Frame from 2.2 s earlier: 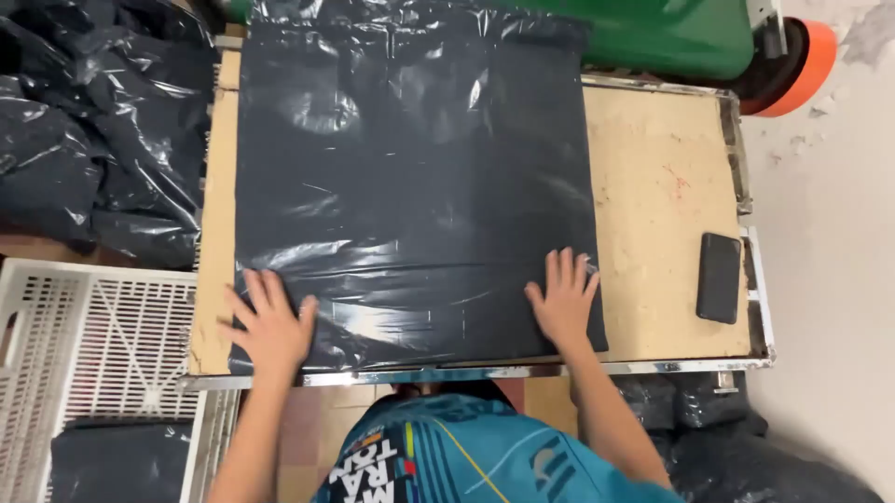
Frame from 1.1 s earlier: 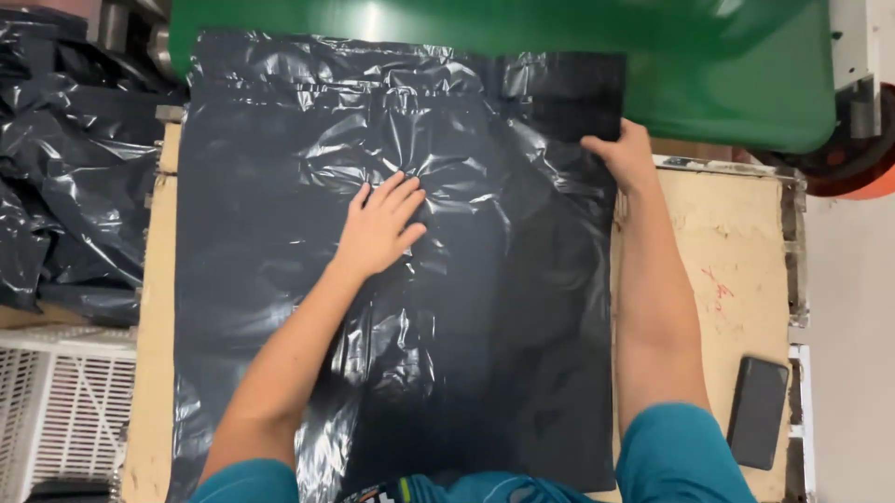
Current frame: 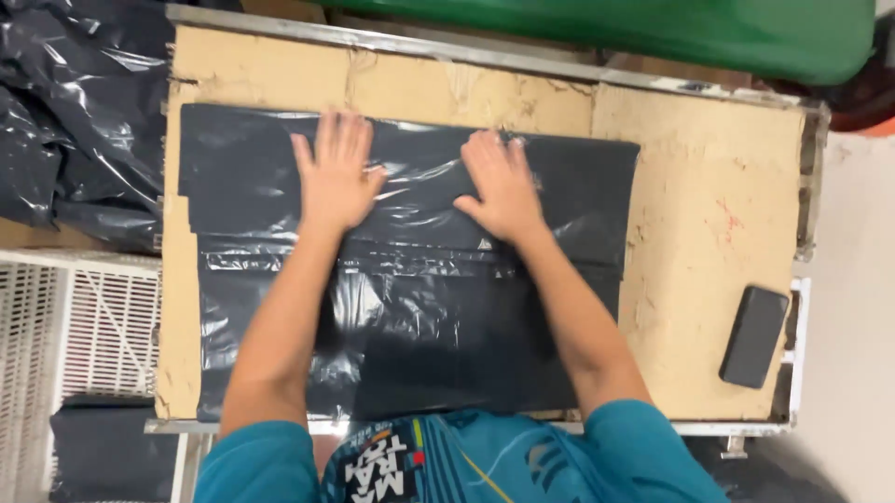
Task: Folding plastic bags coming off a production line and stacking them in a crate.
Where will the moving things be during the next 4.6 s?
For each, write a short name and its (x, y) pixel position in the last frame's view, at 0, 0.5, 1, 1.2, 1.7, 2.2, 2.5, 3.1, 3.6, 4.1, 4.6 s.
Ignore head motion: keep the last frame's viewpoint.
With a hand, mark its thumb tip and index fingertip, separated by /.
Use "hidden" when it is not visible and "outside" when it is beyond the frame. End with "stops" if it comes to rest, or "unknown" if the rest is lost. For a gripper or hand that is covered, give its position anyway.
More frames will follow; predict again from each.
black plastic bag bundle: (408, 265) (412, 262) (396, 345) (391, 370) (395, 339) (403, 368) (409, 412) (533, 359) (570, 408) (526, 389) (135, 397)
left hand: (383, 170)/(366, 121) (188, 120)/(178, 112) (248, 395)/(245, 374) (363, 346)/(350, 314) (251, 291)/(197, 255) (307, 373)/(307, 351) (374, 439)/(361, 424) (420, 302)/(415, 303) (523, 275)/(511, 251) (423, 381)/(390, 342) outside
right hand: (455, 202)/(465, 147) (646, 151)/(645, 139) (582, 368)/(574, 360) (479, 343)/(482, 311) (563, 269)/(609, 247) (472, 373)/(510, 334) (370, 426)/(372, 395) (489, 394)/(488, 385) (603, 371)/(634, 350) (597, 308)/(599, 294) (288, 342)/(304, 314)

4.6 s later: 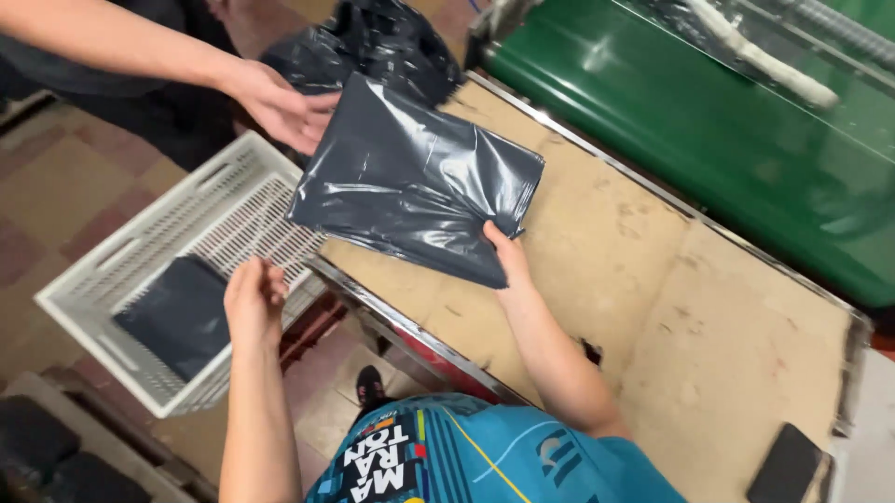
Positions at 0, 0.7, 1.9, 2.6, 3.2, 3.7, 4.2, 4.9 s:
black plastic bag bundle: (417, 182) outside hidden hidden hidden hidden hidden hidden
left hand: (256, 258)/(266, 264) (317, 267)/(321, 272) (490, 225)/(485, 206) stops
right hand: (481, 220)/(486, 220) (405, 217)/(397, 214) (659, 353)/(674, 347) stops

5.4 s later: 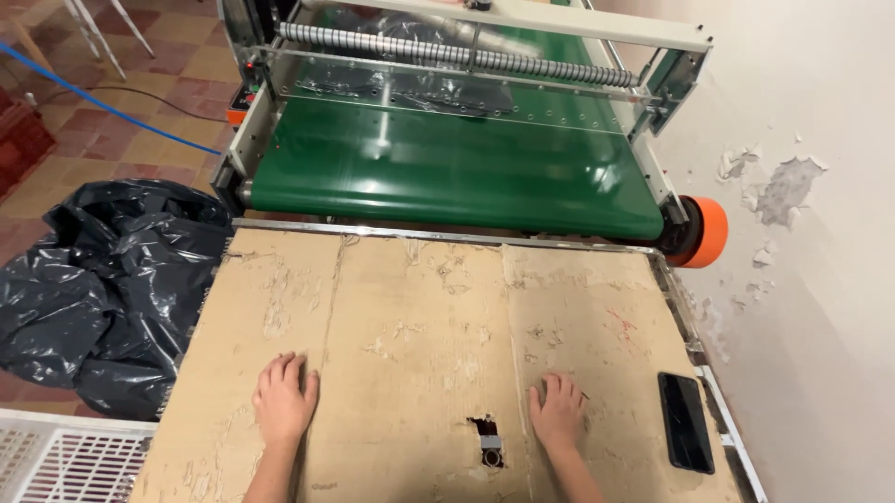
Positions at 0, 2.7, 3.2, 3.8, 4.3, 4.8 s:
right hand: (533, 389)/(543, 382) (393, 355)/(405, 350) (399, 353)/(409, 347) (427, 362)/(430, 358) (526, 365)/(538, 348) (525, 366)/(537, 349)

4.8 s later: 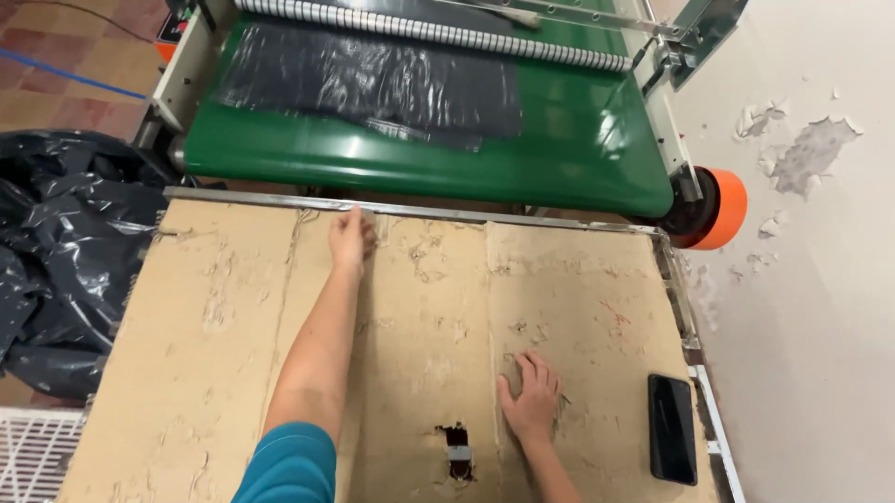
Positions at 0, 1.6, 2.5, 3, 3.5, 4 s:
black plastic bag bundle: (375, 73) outside (367, 350) (344, 385) (329, 394) (315, 417)
left hand: (356, 204)/(355, 219) outside (135, 460)/(141, 450) (145, 445)/(151, 445) (128, 486)/(127, 492) outside
right hand: (502, 378)/(517, 357) outside (546, 473)/(561, 469) (550, 466)/(560, 470) (552, 453)/(559, 464) (559, 499)/outside

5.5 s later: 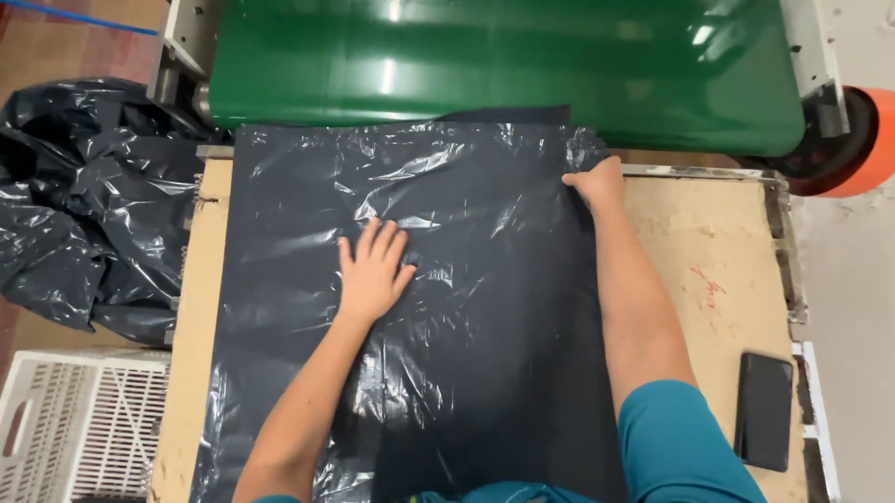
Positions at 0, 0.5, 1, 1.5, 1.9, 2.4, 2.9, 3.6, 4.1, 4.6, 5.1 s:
black plastic bag bundle: (408, 321) (417, 320) (415, 307) (412, 353) (417, 357) (433, 354) (422, 347) (425, 356) (427, 352) (430, 343) (462, 391)
left hand: (413, 268)/(403, 234) (431, 275)/(425, 244) (434, 245)/(433, 232) (180, 251)/(217, 228) (334, 267)/(315, 239) (279, 249)/(271, 232) (222, 400)/(222, 393) (373, 425)/(346, 383) (399, 356)/(374, 310) (313, 449)/(316, 439) (411, 439)/(418, 431)
right hand: (559, 177)/(605, 163) (562, 178)/(586, 167) (571, 170)/(587, 151) (615, 304)/(601, 305) (539, 303)/(523, 279) (573, 248)/(576, 232) (633, 378)/(633, 372) (457, 419)/(483, 366) (465, 337)/(488, 295) (402, 464)/(393, 417) outside/(473, 491)

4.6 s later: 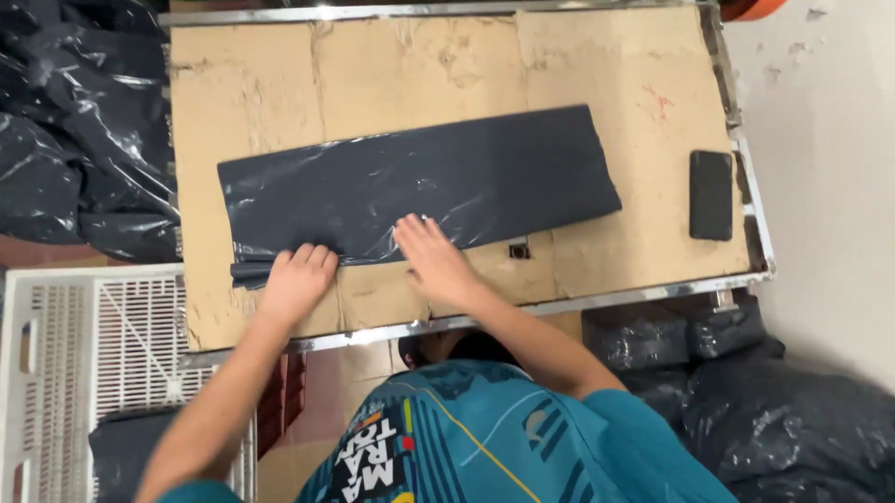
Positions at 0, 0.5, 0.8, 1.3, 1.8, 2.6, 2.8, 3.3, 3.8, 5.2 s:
black plastic bag bundle: (420, 193) (454, 229) (502, 199) (508, 208) (532, 205) outside (64, 428) (157, 375) (157, 375) hidden
folded black plastic bag bundle: (129, 450) (129, 450) (129, 450) (129, 450) (129, 450) (129, 450) (129, 450) (129, 450) (135, 494) (81, 435)
left hand: (330, 278)/(331, 269) (418, 234)/(423, 243) (425, 227)/(419, 235) (470, 186)/(446, 171) (470, 263)/(463, 245) outside (12, 486)/outside (164, 477)/(165, 472) (192, 487)/(185, 482) (100, 498)/(115, 494)
right hand: (412, 277)/(399, 233) (485, 293)/(477, 294) (515, 278)/(513, 266) (552, 272)/(557, 265) (541, 192)/(530, 171) (142, 381)/(110, 363) (177, 351)/(159, 335) (204, 334)/(191, 321) (206, 324)/(196, 317) (52, 430)/(24, 424)

